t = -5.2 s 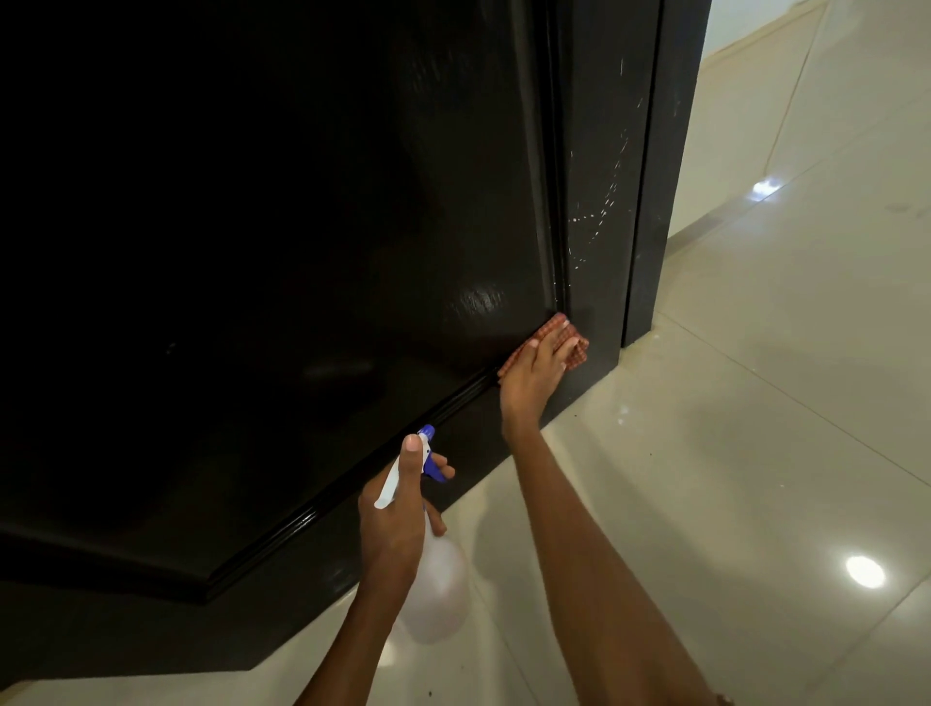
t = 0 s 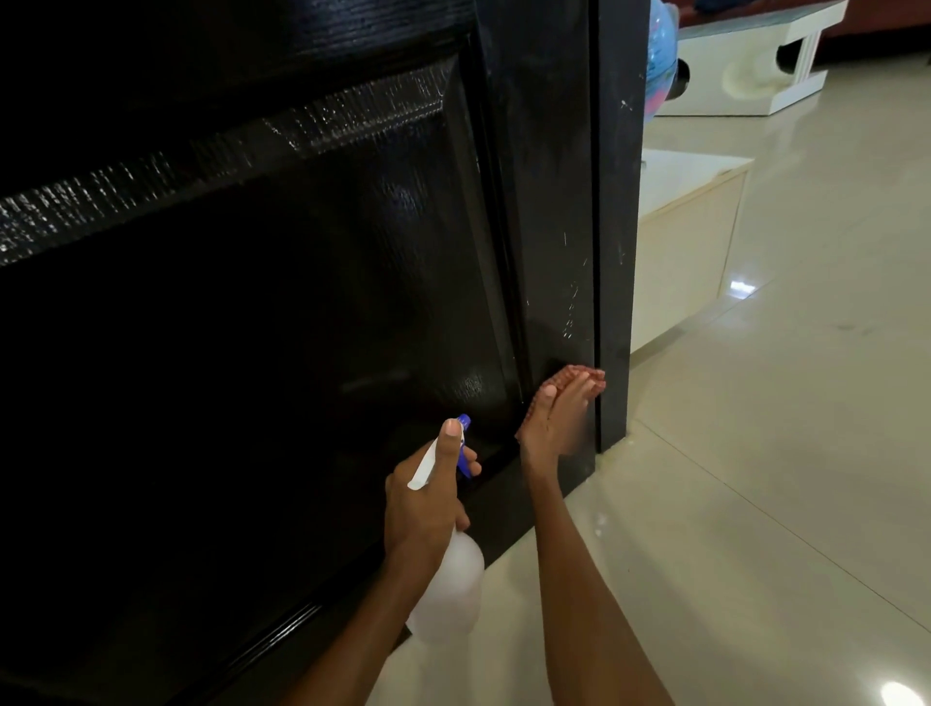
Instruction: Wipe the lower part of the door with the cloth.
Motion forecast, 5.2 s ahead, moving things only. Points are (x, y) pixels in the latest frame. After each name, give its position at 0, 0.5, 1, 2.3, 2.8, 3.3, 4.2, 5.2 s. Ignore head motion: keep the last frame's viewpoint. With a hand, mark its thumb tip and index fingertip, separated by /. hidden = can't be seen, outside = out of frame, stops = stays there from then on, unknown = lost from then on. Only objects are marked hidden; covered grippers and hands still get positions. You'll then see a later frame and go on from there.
white spray bottle with blue nozzle: hidden (435, 552) (437, 557) (445, 505) (439, 478) (433, 449) (334, 359) (436, 381)
red checkered cloth: hidden (565, 380) (547, 429) (551, 326) (567, 316) (582, 308) (570, 232) (584, 266)

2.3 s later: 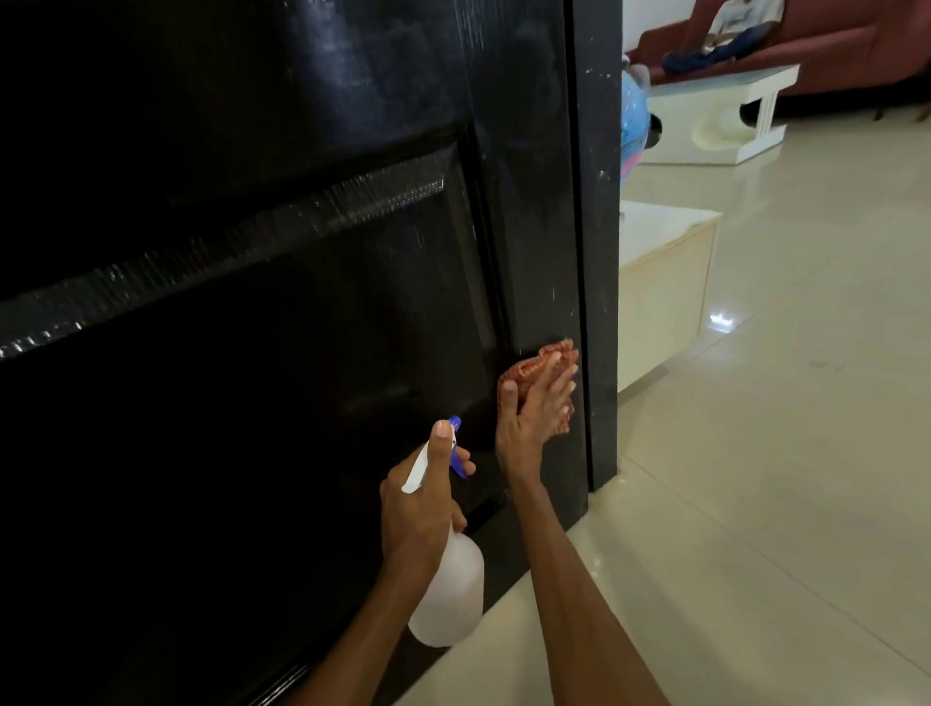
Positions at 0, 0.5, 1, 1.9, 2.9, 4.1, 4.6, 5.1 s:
white spray bottle with blue nozzle: (447, 553) (442, 527) (436, 500) (352, 422) (441, 437) (517, 256) (545, 349) (546, 426)
red checkered cloth: (541, 376) (556, 366) (569, 358) (556, 290) (570, 321) outside (607, 264) (609, 392)

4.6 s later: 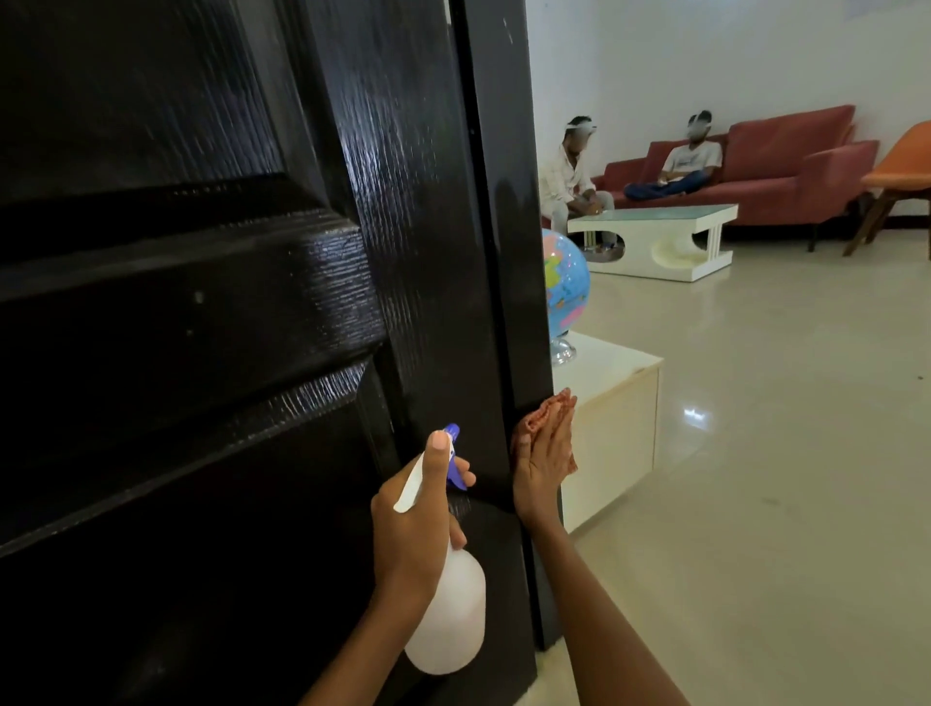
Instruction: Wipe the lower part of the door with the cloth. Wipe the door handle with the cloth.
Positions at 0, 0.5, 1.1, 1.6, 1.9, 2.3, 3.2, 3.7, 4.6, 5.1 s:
white spray bottle with blue nozzle: (447, 571) (455, 641) outside outside outside outside hidden hidden hidden hidden
red checkered cloth: (544, 424) (557, 540) (556, 626) (588, 664) (520, 635) (427, 454) hidden hidden hidden hidden
dark paneled door with silver knob: (240, 291) (240, 291) (240, 291) (240, 291) (240, 291) (240, 291) (240, 291) (101, 157) (114, 232) (120, 201)
left hand: (432, 445)/(465, 472) (448, 536)/(473, 555) (429, 616)/(456, 631) (373, 696)/outside outside outside unknown
right hand: (530, 432)/(568, 406) (544, 542)/(575, 532) (556, 623)/(550, 623) (604, 662)/(577, 659) (535, 633)/(533, 612) (425, 473)/(442, 431) unknown

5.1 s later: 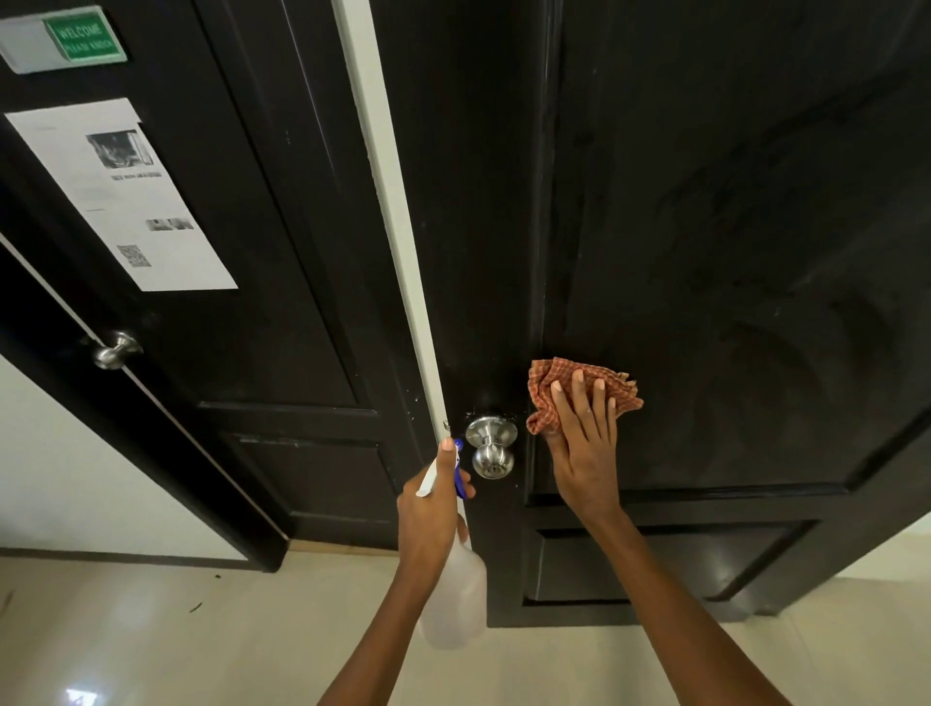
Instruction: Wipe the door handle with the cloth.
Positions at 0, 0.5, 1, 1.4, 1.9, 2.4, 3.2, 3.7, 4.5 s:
white spray bottle with blue nozzle: (454, 560) (435, 576) (413, 579) (400, 600) (381, 605) (360, 617) (351, 626) (367, 615) (382, 600)
red checkered cloth: (579, 392) (528, 426) (496, 431) (508, 456) (494, 432) (500, 435) (465, 471) (503, 465) (502, 470)
dark paneled door with silver knob: (669, 320) (655, 324) (665, 329) (666, 336) (669, 339) (661, 345) (669, 344) (665, 345) (657, 342)
left hand: (443, 447)/(466, 478) (418, 466)/(440, 494) (402, 471)/(424, 494) (393, 483)/(422, 514) (372, 488)/(404, 517) (350, 498)/(387, 524) (347, 504)/(385, 534) (364, 496)/(395, 524) (385, 481)/(416, 515)
right hand: (551, 423)/(564, 381) (506, 457)/(518, 416) (464, 483)/(460, 440) (517, 448)/(512, 440) (464, 481)/(468, 449) (462, 469)/(471, 449) (514, 464)/(488, 446) (487, 492)/(510, 453) (480, 483)/(502, 439)

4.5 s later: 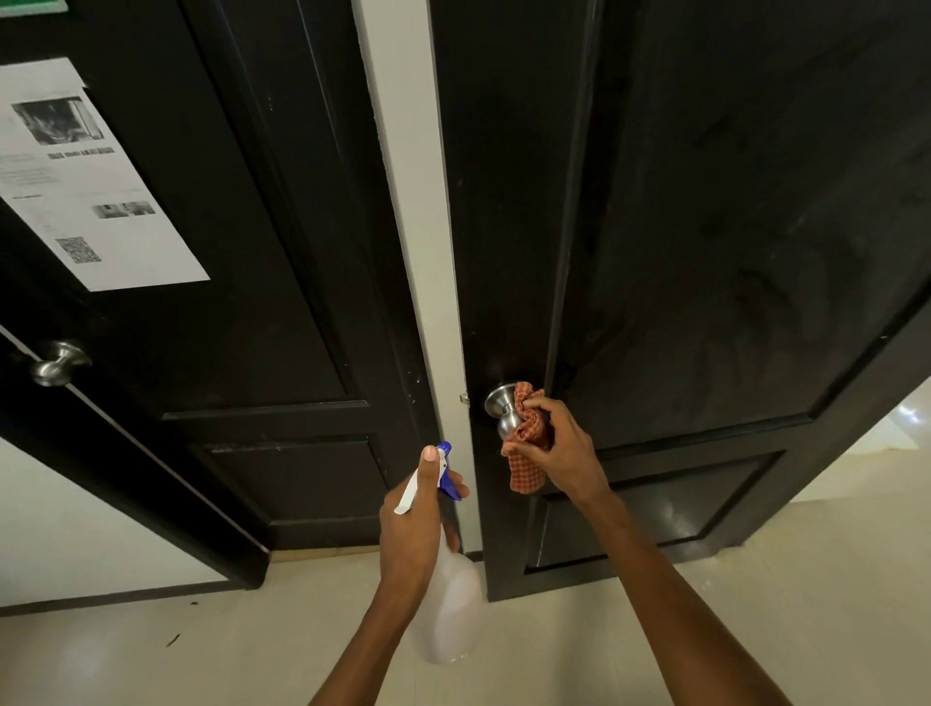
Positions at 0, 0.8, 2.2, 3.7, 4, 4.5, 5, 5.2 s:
white spray bottle with blue nozzle: (447, 571) (435, 566) (446, 573) (434, 573) (439, 562) (425, 578) stops
red checkered cloth: (528, 434) (515, 402) (536, 417) (506, 401) (526, 404) (484, 442) (542, 470) (531, 412)
left hand: (431, 452)/(461, 485) (415, 448)/(445, 476) (425, 455)/(459, 484) (408, 457)/(439, 484) (404, 448)/(437, 469) (385, 459)/(419, 476) (366, 465)/(403, 481) (374, 463)/(413, 480)
right hand: (508, 449)/(524, 403) (483, 441)/(477, 412) (546, 414)/(545, 403) (509, 409)/(500, 402) (492, 419)/(493, 405) (519, 440)/(493, 419) (566, 458)/(557, 445) (499, 438)/(508, 405)

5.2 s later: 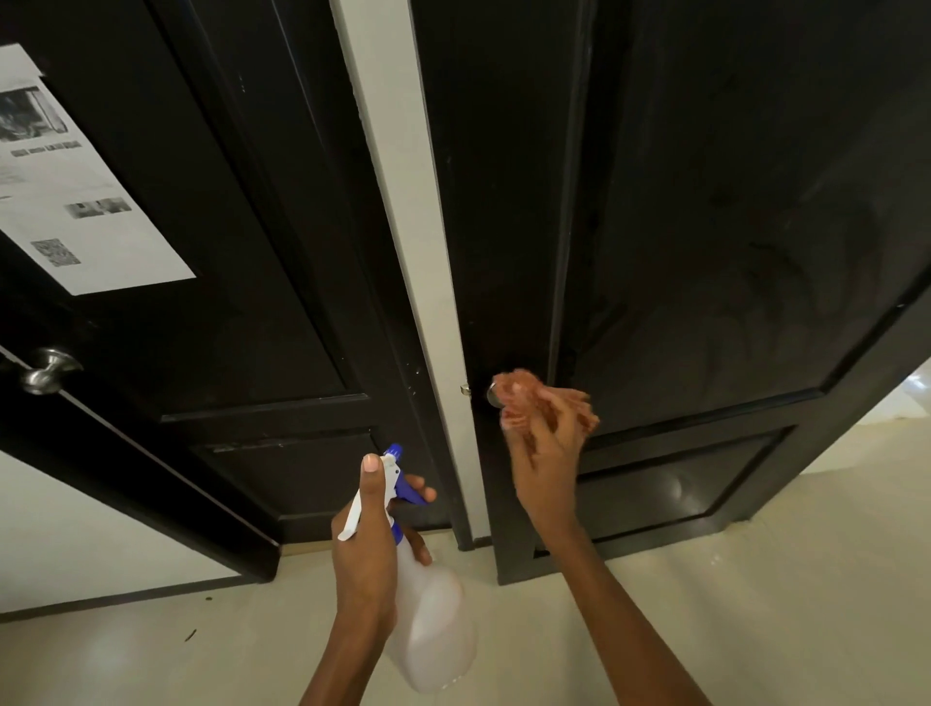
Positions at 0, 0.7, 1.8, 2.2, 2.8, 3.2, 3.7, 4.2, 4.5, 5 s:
white spray bottle with blue nozzle: (425, 585) (442, 589) outside outside outside outside outside outside outside outside
red checkered cloth: (535, 402) (508, 407) outside outside outside hidden outside outside outside outside
dark paneled door with silver knob: (669, 284) (685, 282) (912, 455) outside outside stops
left hand: (373, 466)/(415, 479) (397, 465)/(440, 481) outside outside outside outside outside outside outside outside
right hand: (503, 430)/(510, 395) (504, 456)/(506, 399) outside outside unknown

